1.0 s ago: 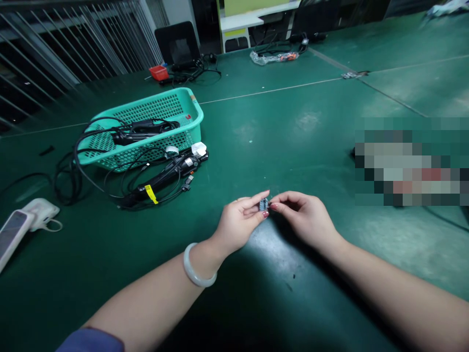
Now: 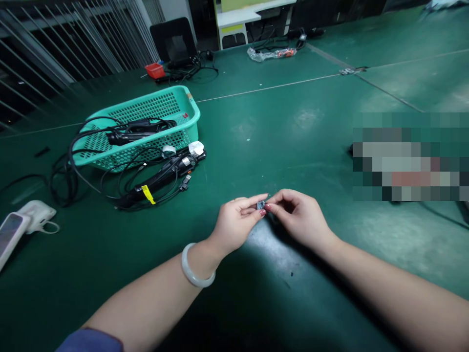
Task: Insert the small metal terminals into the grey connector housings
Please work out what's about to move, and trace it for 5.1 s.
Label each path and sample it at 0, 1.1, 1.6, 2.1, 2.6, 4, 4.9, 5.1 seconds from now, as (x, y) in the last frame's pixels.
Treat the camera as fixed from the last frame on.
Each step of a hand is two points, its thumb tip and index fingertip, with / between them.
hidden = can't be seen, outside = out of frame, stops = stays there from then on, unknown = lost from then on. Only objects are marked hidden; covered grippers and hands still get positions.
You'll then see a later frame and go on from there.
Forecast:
grey connector housing: (261, 205) (259, 207) (258, 203) (253, 198) (261, 208) (254, 202) stops
left hand: (266, 212)/(266, 196) (269, 214)/(261, 201) (266, 206)/(255, 197) (261, 201)/(249, 193) (272, 214)/(260, 204) (266, 208)/(248, 200) stops
right hand: (266, 204)/(267, 208) (269, 203)/(270, 209) (277, 194)/(267, 194) (267, 200)/(266, 208) (274, 201)/(268, 211) (263, 204)/(265, 205) (265, 205)/(262, 203) (266, 207)/(261, 204)

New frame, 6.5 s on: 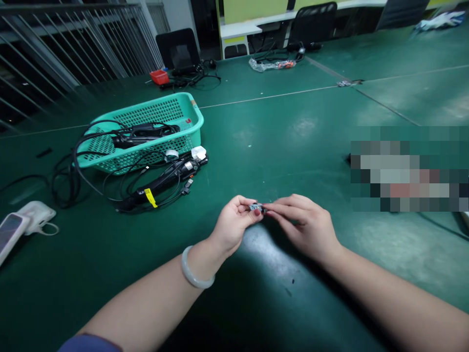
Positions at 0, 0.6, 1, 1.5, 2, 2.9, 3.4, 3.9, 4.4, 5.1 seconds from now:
grey connector housing: (256, 207) (258, 208) (258, 207) (257, 208) (256, 208) (255, 206) (187, 211) (166, 233) (204, 206) (250, 201)
small rectangular metal clip: (277, 213) (277, 213) (277, 213) (267, 214) hidden hidden hidden hidden hidden (273, 215)
left hand: (265, 210)/(253, 204) (267, 211)/(253, 204) (267, 211)/(253, 205) (265, 210)/(252, 202) (266, 213)/(252, 204) (264, 210)/(252, 203) (185, 210)/(184, 204) (175, 236)/(167, 232) (211, 207)/(210, 203) (252, 198)/(252, 194)
right hand: (271, 210)/(262, 208) (280, 208)/(279, 214) (287, 215)/(283, 220) (267, 213)/(271, 209) (279, 201)/(275, 206) (277, 198)/(270, 201) (278, 196)/(273, 199) (279, 196)/(274, 199) (278, 198)/(272, 200) (279, 212)/(273, 211)

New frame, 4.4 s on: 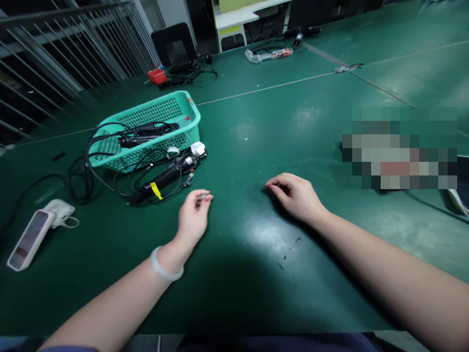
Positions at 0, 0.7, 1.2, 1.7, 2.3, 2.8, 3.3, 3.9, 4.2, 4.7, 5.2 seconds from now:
grey connector housing: (204, 197) (245, 189) (255, 195) (258, 193) stops
left hand: (211, 196)/(210, 193) (247, 187)/(247, 183) (255, 191)/(257, 186) (264, 200)/(262, 184) stops
right hand: (271, 186)/(266, 188) (273, 199)/(267, 199) (265, 195)/(261, 194) (264, 193)/(265, 195) (264, 194)/(263, 195) (267, 190)/(265, 191) (262, 191)/(262, 190) (263, 190)/(263, 193) stops

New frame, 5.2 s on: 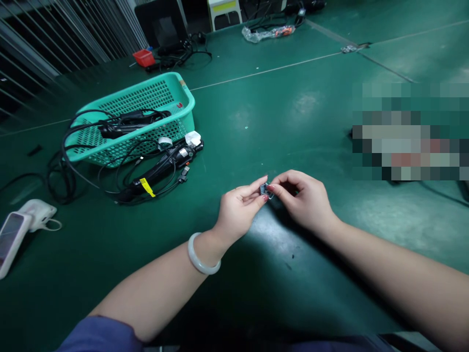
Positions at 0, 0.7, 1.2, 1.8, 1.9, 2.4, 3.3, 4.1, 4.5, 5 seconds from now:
grey connector housing: (264, 189) (263, 192) (249, 182) (250, 182) (249, 182) (245, 181) (257, 187) (255, 185) (251, 182) (259, 191)
small metal terminal: hidden hidden (260, 194) (260, 194) (260, 194) (253, 201) (265, 185) hidden hidden hidden
small metal terminal: hidden hidden (254, 200) (254, 200) (254, 200) (254, 200) (254, 200) (254, 200) (261, 196) (265, 186)
left hand: (270, 197)/(267, 177) (274, 200)/(269, 184) (252, 183)/(249, 175) (253, 180)/(252, 174) (253, 179)/(250, 176) (251, 180)/(242, 176) (267, 193)/(253, 183) (262, 187)/(249, 181) (258, 185)/(246, 179) (271, 196)/(255, 187)
right hand: (269, 184)/(271, 189) (266, 188)/(269, 193) (275, 190)/(272, 195) (277, 185)/(270, 192) (279, 188)/(273, 196) (255, 202)/(254, 200) (270, 185)/(266, 185) (270, 187)/(263, 183) (262, 194)/(264, 197) (271, 186)/(265, 187)

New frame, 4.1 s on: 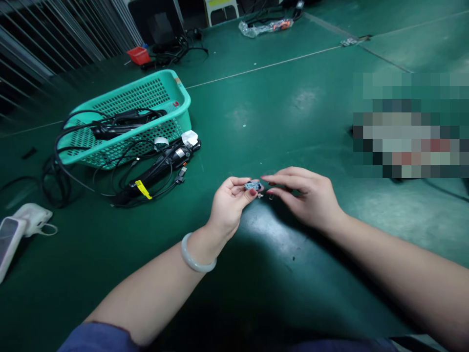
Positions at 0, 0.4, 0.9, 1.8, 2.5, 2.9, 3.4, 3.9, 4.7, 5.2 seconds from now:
grey connector housing: (253, 186) (249, 183) (257, 192) (248, 183) (256, 189) (260, 195) (251, 187) (251, 187) (251, 188) (257, 190)
small rectangular metal clip: (270, 198) (270, 198) (270, 198) (270, 198) (270, 198) (270, 198) (270, 198) (270, 198) (270, 198) (267, 187)
small metal terminal: (259, 197) (260, 197) (264, 187) hidden hidden hidden hidden hidden hidden hidden
left hand: (260, 189)/(248, 182) (256, 186)/(244, 180) (270, 197)/(254, 188) (256, 187)/(244, 180) (267, 195)/(252, 187) (274, 201)/(257, 192) (260, 189)/(248, 183) (259, 189)/(248, 184) (260, 189)/(248, 183) (266, 195)/(252, 186)
right hand: (268, 188)/(261, 184) (261, 194)/(263, 197) (270, 187)/(263, 188) (263, 193)/(262, 192) (273, 182)/(273, 186) (267, 190)/(272, 194) (273, 191)/(274, 186) (273, 187)/(263, 192) (277, 188)/(275, 192) (278, 181)/(273, 187)

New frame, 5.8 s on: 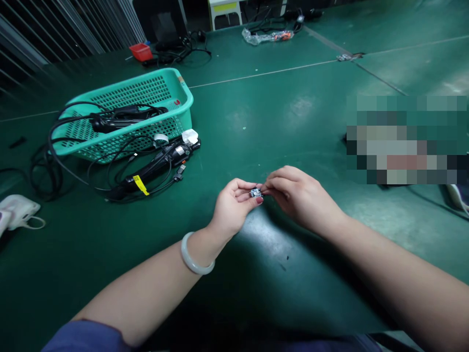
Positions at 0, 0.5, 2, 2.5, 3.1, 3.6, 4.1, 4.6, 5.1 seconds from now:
grey connector housing: (256, 193) (247, 185) (239, 182) (241, 187) (251, 191) (255, 191) (250, 192) stops
left hand: (267, 198)/(254, 188) (251, 186)/(245, 179) (243, 182)/(249, 178) (240, 183)/(244, 179) (251, 188)/(253, 179) (263, 197)/(260, 178) (264, 198)/(260, 180) (263, 198)/(259, 178) (262, 194)/(257, 180)
right hand: (266, 188)/(261, 192) (270, 180)/(264, 183) (270, 188)/(264, 187) (264, 200)/(257, 194) (271, 186)/(268, 181) (268, 190)/(265, 182) (265, 193)/(258, 188) (266, 191)/(265, 192) (261, 194)/(261, 193)

